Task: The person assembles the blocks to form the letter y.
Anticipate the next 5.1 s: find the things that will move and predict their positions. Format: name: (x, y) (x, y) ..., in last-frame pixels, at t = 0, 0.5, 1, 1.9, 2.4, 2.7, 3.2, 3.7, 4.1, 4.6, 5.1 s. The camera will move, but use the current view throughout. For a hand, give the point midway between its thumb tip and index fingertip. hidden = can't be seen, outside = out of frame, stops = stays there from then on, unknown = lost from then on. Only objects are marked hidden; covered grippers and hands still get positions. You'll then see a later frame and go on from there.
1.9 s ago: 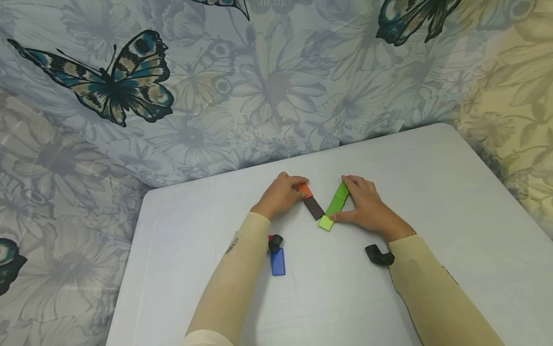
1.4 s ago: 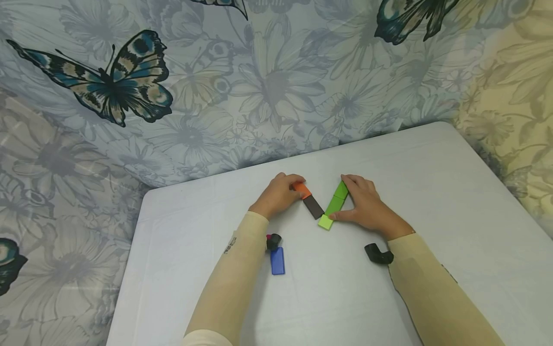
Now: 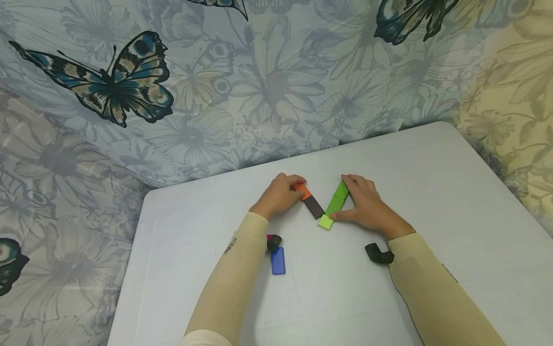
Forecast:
blue block: (278, 261) (278, 261) (278, 261) (277, 260) (291, 255) (300, 254) (308, 249) (315, 240) stops
left hand: (313, 188) (303, 189) (292, 207) (284, 266) (297, 261) (306, 259) (313, 254) (318, 250) (320, 248) stops

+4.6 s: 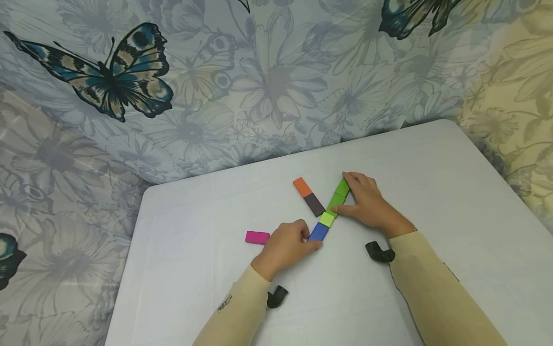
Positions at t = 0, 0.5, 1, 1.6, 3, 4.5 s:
magenta block: (257, 237) (257, 237) (257, 237) (257, 238) (289, 248) (307, 258)
left hand: (321, 244) (322, 243) (304, 232) (265, 234) (295, 252) (314, 265)

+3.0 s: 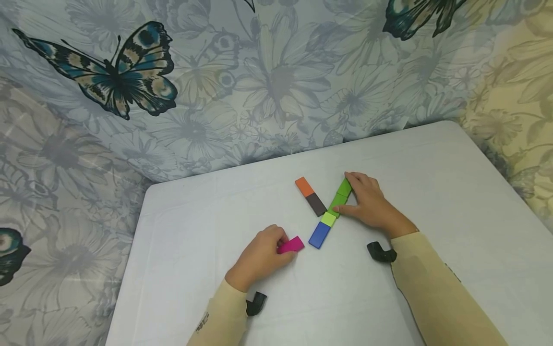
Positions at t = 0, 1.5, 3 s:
magenta block: (291, 247) (309, 257) (309, 256)
left hand: (297, 252) (315, 265) (321, 255)

